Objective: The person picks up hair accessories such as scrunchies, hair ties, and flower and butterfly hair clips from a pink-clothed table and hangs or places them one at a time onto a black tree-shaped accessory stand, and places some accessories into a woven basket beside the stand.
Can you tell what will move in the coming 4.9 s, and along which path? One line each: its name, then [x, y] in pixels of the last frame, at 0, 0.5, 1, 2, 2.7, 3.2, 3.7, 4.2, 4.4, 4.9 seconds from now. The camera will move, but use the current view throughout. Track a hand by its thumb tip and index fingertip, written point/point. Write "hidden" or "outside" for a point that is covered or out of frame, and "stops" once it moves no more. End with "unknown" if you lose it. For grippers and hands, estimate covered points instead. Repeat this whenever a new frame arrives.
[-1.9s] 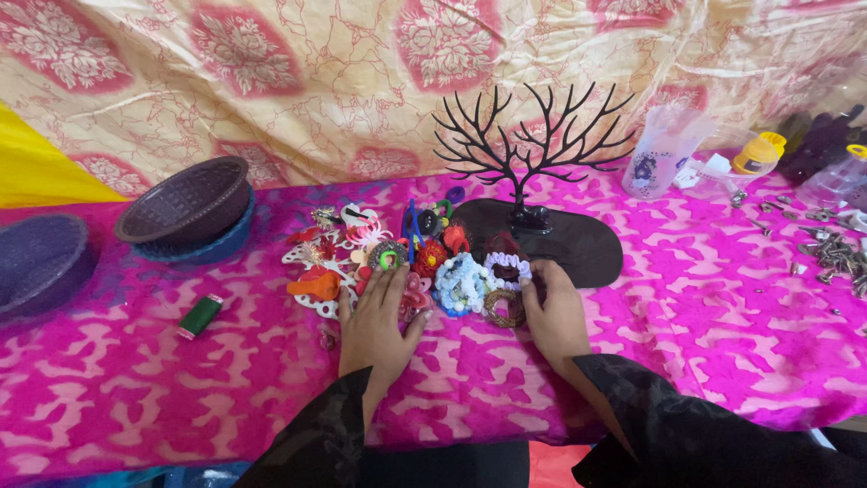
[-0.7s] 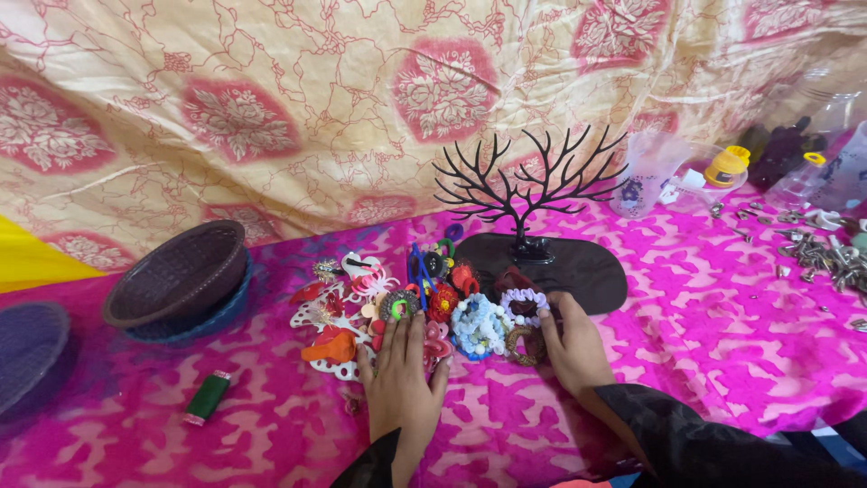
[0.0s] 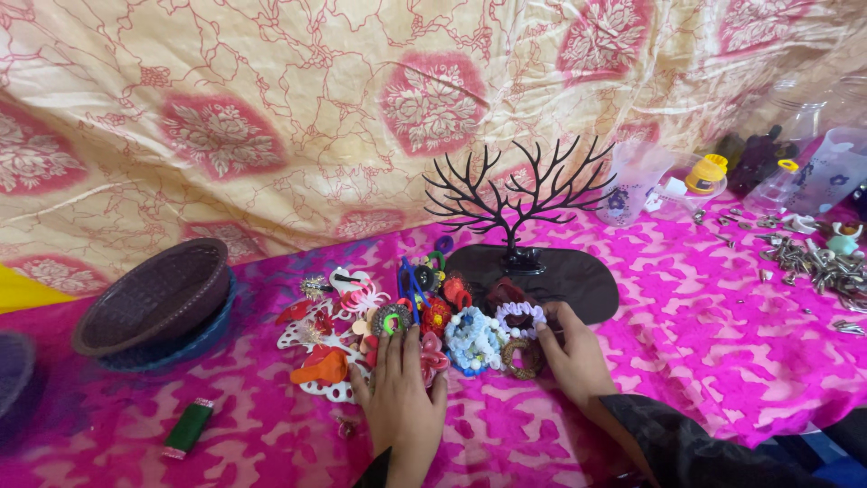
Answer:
lavender scrunchie: [520, 319] [521, 317] [539, 284] [566, 253] [575, 234] [570, 236] stops
light blue scrunchie: [466, 329] [466, 329] [466, 329] [466, 329] [466, 329] [466, 329] [466, 329] [466, 329] [466, 329] [483, 333]
left hand: [442, 375]/[412, 322] [476, 329]/[445, 289] [516, 282]/[507, 266] [555, 249]/[557, 252] [573, 226]/[567, 223] [573, 234]/[569, 233] [555, 255]/[548, 238] [476, 279]/[470, 269] [465, 290]/[459, 280] [478, 318]/[471, 309]
right hand: [541, 328]/[542, 318] [544, 313]/[536, 310] [563, 265]/[550, 261] [590, 247]/[580, 246] [593, 225]/[580, 231] [582, 225]/[572, 228] [577, 237]/[569, 224] [576, 279]/[573, 266] [556, 295]/[550, 285] [519, 338]/[512, 323]

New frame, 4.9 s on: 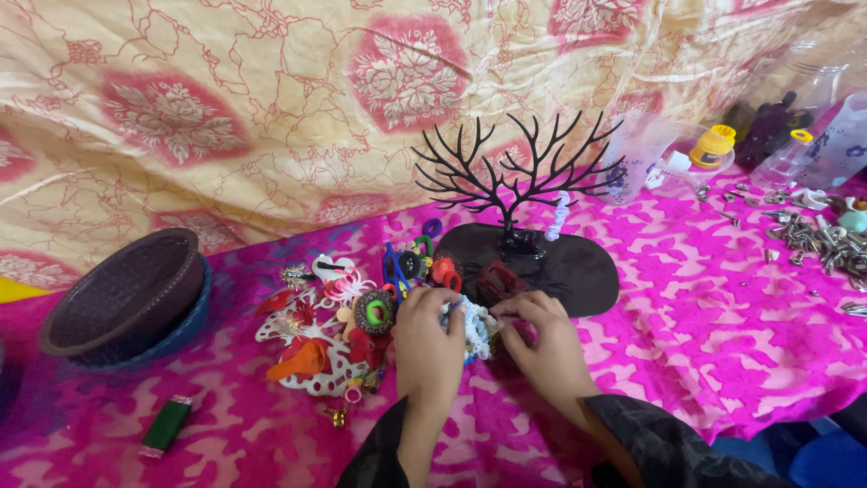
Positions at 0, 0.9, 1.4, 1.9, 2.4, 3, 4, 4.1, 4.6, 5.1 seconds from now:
light blue scrunchie: [469, 320] [504, 272] [565, 270] [597, 256] [591, 248] [532, 281] [484, 283] [478, 287] [461, 293] [481, 293]
white butterfly ornament: [306, 352] [306, 352] [306, 352] [306, 352] [306, 352] [306, 352] [306, 352] [306, 352] [306, 352] [324, 340]
bright green hair tie: [375, 312] [375, 312] [375, 312] [375, 312] [375, 312] [375, 312] [375, 315] [375, 316] [404, 301] [412, 297]
left hand: [460, 307]/[452, 298] [495, 261]/[492, 256] [554, 250]/[545, 257] [589, 265]/[582, 256] [581, 245]/[574, 238] [458, 272]/[452, 260] [417, 325]/[362, 295] [394, 325]/[330, 307] [469, 348]/[462, 312] [333, 349]/[308, 338]
right hand: [504, 327]/[497, 312] [533, 285]/[538, 250] [582, 269]/[578, 257] [620, 253]/[614, 246] [611, 255]/[612, 252] [551, 282]/[560, 263] [497, 309]/[495, 283] [488, 320]/[486, 294] [480, 331]/[478, 304] [492, 310]/[495, 295]

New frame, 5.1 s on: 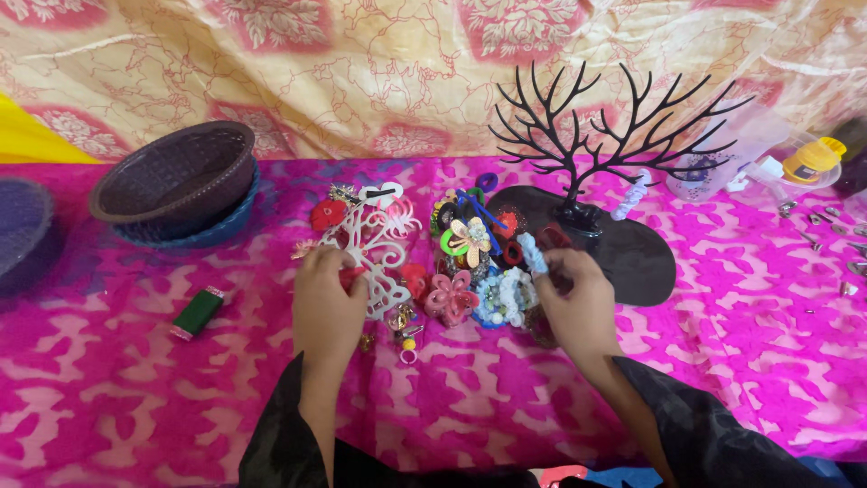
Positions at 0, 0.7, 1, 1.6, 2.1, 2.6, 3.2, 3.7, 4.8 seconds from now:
light blue scrunchie: [531, 255] [511, 272] [506, 271] [521, 282] [598, 238] [669, 213] [668, 199] [655, 192] [642, 196]
white scrunchie: [515, 294] [515, 294] [515, 294] [515, 294] [515, 294] [515, 294] [515, 294] [515, 294] [536, 293]
white butterfly ornament: [363, 264] [315, 241] [355, 291] [346, 286] [337, 300] [346, 294] [346, 294] [346, 294] [361, 264]
gold spiky brooch: [305, 249] [296, 272] [297, 271] [291, 287] stops
left hand: [370, 276]/[347, 259] [284, 267]/[271, 264] [311, 265]/[298, 254] [397, 318]/[398, 313] [406, 285]/[413, 286] [485, 229]/[482, 222] [685, 253]/[676, 206] [685, 260]/[670, 212] [404, 285]/[355, 243]
right hand: [539, 274]/[546, 259] [516, 290]/[516, 279] [512, 293]/[510, 280] [534, 296]/[530, 284] [613, 250]/[616, 237] [686, 224]/[689, 211] [668, 212]/[664, 201] [651, 202]/[639, 198] [527, 300]/[522, 282]

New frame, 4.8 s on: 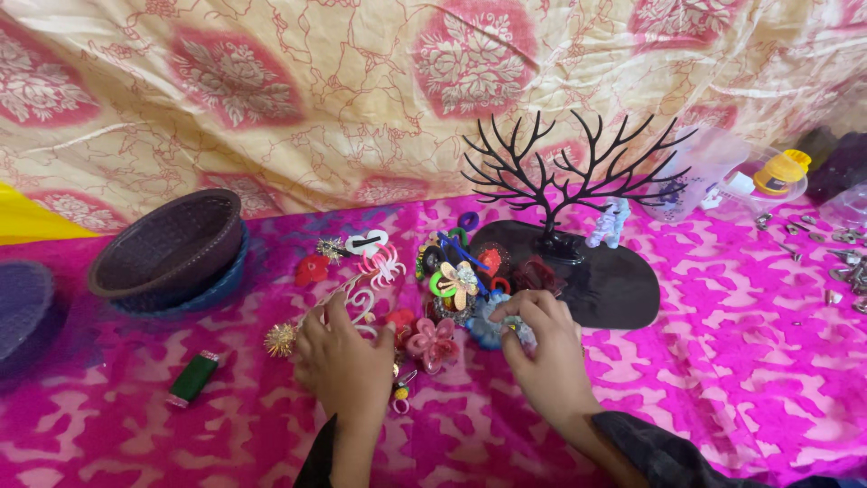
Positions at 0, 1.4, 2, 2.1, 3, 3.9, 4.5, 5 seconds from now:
white scrunchie: [519, 327] [497, 320] [511, 325] [511, 324] [552, 284] [608, 262] [551, 303] [561, 332]
brown hair tie: hidden hidden hidden hidden [541, 318] [527, 291] [530, 297] [540, 314]
white butterfly ornament: [348, 312] [314, 228] [320, 273] [315, 276] stops
left hand: [389, 330]/[339, 294] [291, 251]/[289, 246] [360, 296]/[354, 278] [383, 299]/[374, 280] [532, 305]/[531, 312] [526, 279]/[516, 268] [532, 304]/[526, 283] [470, 319]/[465, 276]
right hand: [508, 336]/[501, 319] [508, 339]/[491, 314] [508, 347]/[508, 326] [508, 347]/[509, 328] [574, 294]/[586, 265] [638, 273]/[638, 259] [558, 314]/[555, 286] [565, 322]/[578, 291]

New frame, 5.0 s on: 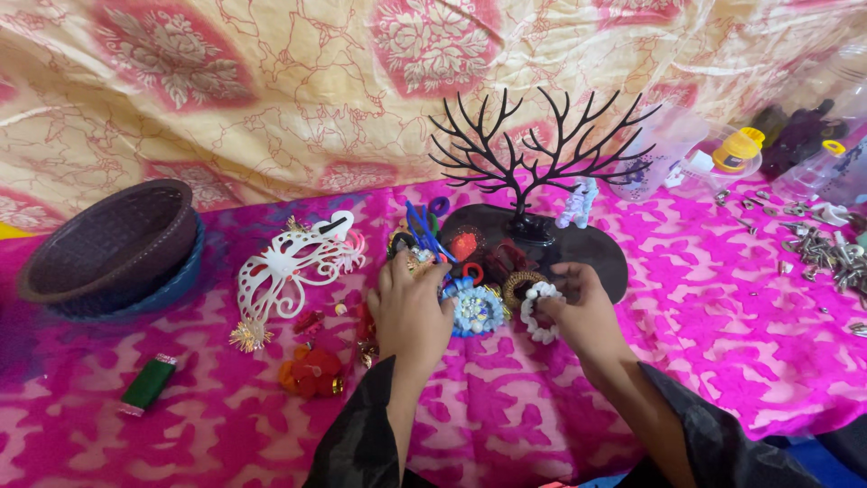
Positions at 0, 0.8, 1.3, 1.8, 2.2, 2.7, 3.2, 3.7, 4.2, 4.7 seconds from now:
pink flower clip: [406, 330] [406, 330] [419, 320] [475, 263] stops
blue flower clip: [473, 308] [451, 316] [462, 317] [474, 317] [463, 314] [493, 311] stops
red flower clip: [370, 322] [370, 322] [370, 322] [368, 333] [324, 282] [334, 287] stops
red jeweled flower clip: [316, 371] [316, 371] [316, 371] [316, 371] [316, 371] [319, 377] [239, 313] [382, 373] stops
peach jeweled flower clip: [421, 260] [364, 263] [352, 280] [352, 280] [352, 280] [352, 280] [352, 280] [352, 280] [350, 274] [304, 249]
ring with yellow bead: [374, 390] [374, 390] [374, 390] [374, 390] [374, 390] [399, 377] [449, 311] hidden hidden hidden
left hand: [451, 304]/[444, 260] [400, 292]/[376, 245] [371, 333]/[359, 300] [368, 337]/[356, 317] [319, 298]/[302, 278] [328, 394]/[319, 355] [237, 321]/[240, 305] [347, 338]/[355, 319] [372, 315]/[365, 290] [344, 290]/[320, 257]
right hand: [544, 302]/[556, 271] [466, 354]/[437, 307] [443, 336]/[445, 311] [487, 286]/[493, 272] [450, 319]/[449, 287] [400, 386]/[387, 375] [457, 313]/[447, 298] [429, 308]/[421, 289] [404, 317]/[381, 270] [408, 311]/[392, 294]

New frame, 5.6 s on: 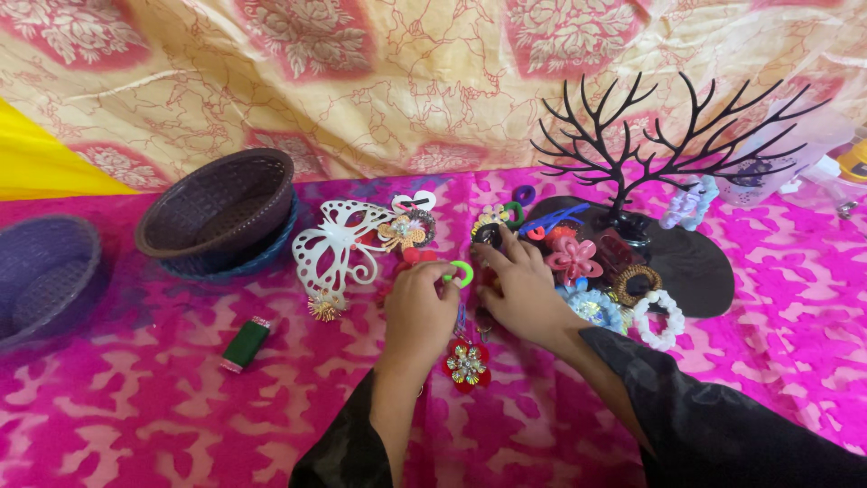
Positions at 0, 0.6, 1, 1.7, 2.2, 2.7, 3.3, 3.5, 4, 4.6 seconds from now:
white scrunchie: [658, 319] [658, 319] [658, 319] [658, 319] [658, 319] [658, 319] [616, 313] [634, 309] [648, 281] [681, 255]
blue flower clip: [591, 312] [591, 312] [591, 312] [591, 312] [591, 312] [570, 312] [538, 316] stops
bright green hair tie: [459, 274] [456, 291] [444, 287] stops
black hair tie: [488, 237] [442, 256] stops
left hand: [455, 281]/[454, 272] [445, 280]/[442, 279] [427, 268]/[427, 254] [432, 281]/[427, 242] [436, 281]/[435, 273] [477, 315]/[458, 283] [492, 305]/[491, 290] [499, 304]/[502, 287] [610, 276]/[598, 267] [697, 246]/[689, 225]
right hand: [485, 293]/[476, 243] [480, 272]/[476, 239] [495, 253]/[481, 217] [488, 298]/[471, 288] [576, 280]/[566, 256] [583, 323]/[598, 278] [609, 318]/[627, 288] [645, 314]/[648, 298] [695, 271]/[682, 270] [709, 255]/[688, 245]

